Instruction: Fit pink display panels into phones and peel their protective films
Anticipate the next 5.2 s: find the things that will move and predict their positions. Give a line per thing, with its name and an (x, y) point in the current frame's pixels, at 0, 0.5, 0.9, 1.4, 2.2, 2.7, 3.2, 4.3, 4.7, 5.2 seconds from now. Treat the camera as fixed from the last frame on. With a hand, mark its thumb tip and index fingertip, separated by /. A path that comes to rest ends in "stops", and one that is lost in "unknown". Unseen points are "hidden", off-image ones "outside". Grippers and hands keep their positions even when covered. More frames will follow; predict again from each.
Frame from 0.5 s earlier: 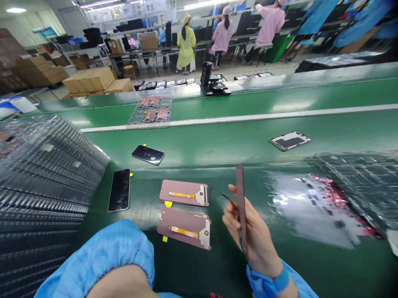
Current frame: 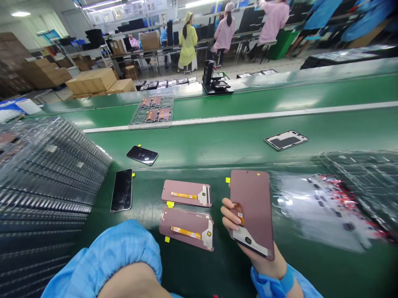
pink display panel with orange cable: (251, 212) (248, 207) (254, 211) (259, 196) (268, 210) (212, 211) (202, 221) (201, 222) (202, 224) (204, 227)
open phone frame: (286, 140) (286, 140) (286, 140) (271, 128) (210, 199) (201, 224) (195, 221) (195, 222) (197, 223) (201, 226)
right hand: (238, 203)/(234, 199) (266, 190)/(225, 195) (275, 190)/(226, 194) (292, 187)/(227, 183) (288, 213)/(265, 182) (217, 234)/(215, 201) (201, 240)/(198, 210) (201, 241)/(197, 213) (202, 245)/(198, 215) (203, 245)/(197, 219)

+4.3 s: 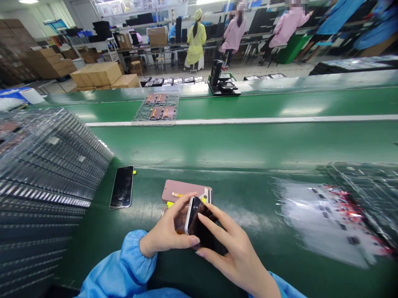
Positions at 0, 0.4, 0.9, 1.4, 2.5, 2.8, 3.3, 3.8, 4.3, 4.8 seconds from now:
pink display panel with orange cable: (202, 226) (205, 227) (208, 230) (211, 227) (193, 197) (205, 190) (207, 188) (207, 190) (178, 195) (165, 157)
open phone frame: (197, 226) (201, 227) (206, 229) (212, 226) (193, 197) (205, 190) (207, 188) (207, 189) (178, 194) (165, 157)
left hand: (198, 246)/(196, 195) (199, 251)/(198, 196) (197, 258)/(198, 200) (185, 210)/(196, 194) (184, 199)/(190, 195) (199, 224)/(197, 226) (200, 224)/(190, 235) (202, 226)/(191, 239) (176, 166)/(178, 160) (157, 141)/(153, 137)
right hand: (201, 246)/(199, 216) (202, 249)/(200, 219) (204, 250)/(199, 223) (210, 243)/(212, 205) (211, 227)/(201, 217) (219, 222)/(210, 213) (223, 220)/(212, 211) (223, 220)/(213, 212) (213, 220)/(204, 207) (204, 221)/(198, 215)

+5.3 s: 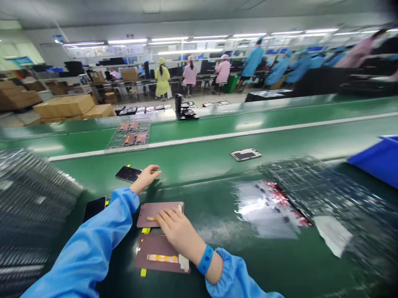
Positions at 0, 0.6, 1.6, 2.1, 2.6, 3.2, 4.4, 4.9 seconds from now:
pink display panel with orange cable: (160, 214) (251, 191) (268, 201) (184, 223) (163, 230) (153, 233) (158, 229) (163, 230)
open phone frame: (246, 154) (246, 154) (199, 157) (171, 245) (167, 246) (166, 240) (165, 238) (168, 236)
left hand: (160, 172)/(159, 169) (211, 159)/(209, 154) (168, 147)/(163, 143) (148, 231)/(160, 207) (152, 242)/(160, 210) (162, 254)/(163, 212) (164, 259)/(164, 213) (154, 220)/(167, 217)
right hand: (163, 225)/(154, 218) (228, 190)/(214, 188) (253, 193)/(221, 187) (192, 238)/(189, 208) (182, 254)/(176, 223) (176, 265)/(171, 229) (177, 266)/(170, 230) (182, 238)/(179, 214)

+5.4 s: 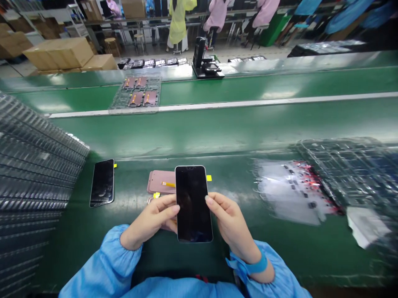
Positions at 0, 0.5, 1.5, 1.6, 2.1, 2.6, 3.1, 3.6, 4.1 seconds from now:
pink display panel with orange cable: (193, 204) (169, 186) (179, 189) (169, 172) (112, 143) stops
open phone frame: (193, 204) (169, 186) (179, 189) (169, 172) (112, 143) stops
black-screen phone with bubbled film: (103, 182) (103, 182) (103, 182) (103, 182) (103, 182) (81, 199) (181, 253) (181, 248) (178, 249)
left hand: (181, 207)/(190, 198) (167, 193)/(175, 187) (168, 158)/(172, 155) (162, 147)/(166, 145) (125, 156)/(113, 145) (116, 188)/(105, 173) (181, 219)/(176, 186) (168, 199)/(201, 223) (170, 202)/(204, 232)
right hand: (205, 199)/(197, 202) (195, 210)/(184, 200) (191, 204)/(183, 196) (193, 200)/(187, 189) (192, 210)/(187, 199) (190, 211)/(185, 205) (206, 201)/(191, 201) (205, 203)/(198, 215) (203, 206)/(196, 209)

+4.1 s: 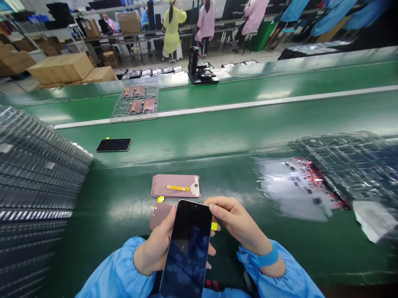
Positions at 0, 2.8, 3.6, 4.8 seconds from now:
black-screen phone with bubbled film: (187, 249) (199, 259) (198, 257) (196, 256)
left hand: (175, 205)/(211, 234) (179, 228)/(194, 222) (179, 224)/(196, 217) (175, 224)/(192, 215)
right hand: (208, 207)/(201, 211) (203, 214)/(196, 216) (203, 212)/(194, 213) (202, 215)/(193, 213)

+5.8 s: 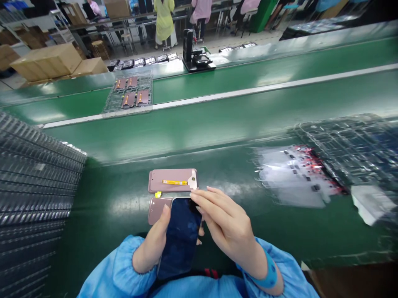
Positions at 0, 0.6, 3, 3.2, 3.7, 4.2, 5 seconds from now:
black-screen phone with bubbled film: (180, 238) (177, 255) (176, 241) (174, 241) (174, 242) (174, 246) (179, 240)
left hand: (168, 202)/(198, 209) (181, 203)/(212, 222) (168, 196)/(203, 213) (167, 197)/(201, 214) (168, 196)/(203, 213) (168, 199)/(204, 223) (168, 199)/(204, 214)
right hand: (206, 209)/(191, 201) (199, 210)/(191, 217) unknown

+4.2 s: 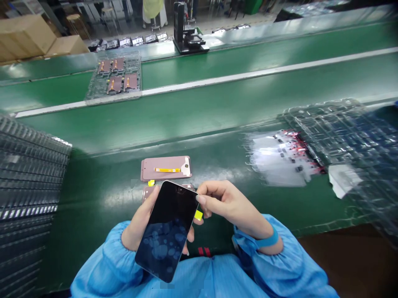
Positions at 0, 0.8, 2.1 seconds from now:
black-screen phone with bubbled film: (167, 231) (172, 225) (173, 217)
left hand: (160, 186)/(197, 207) (160, 186)/(196, 199) (151, 185)/(182, 181)
right hand: (193, 199)/(202, 208) (177, 204)/(187, 195) (193, 208)/(182, 215)

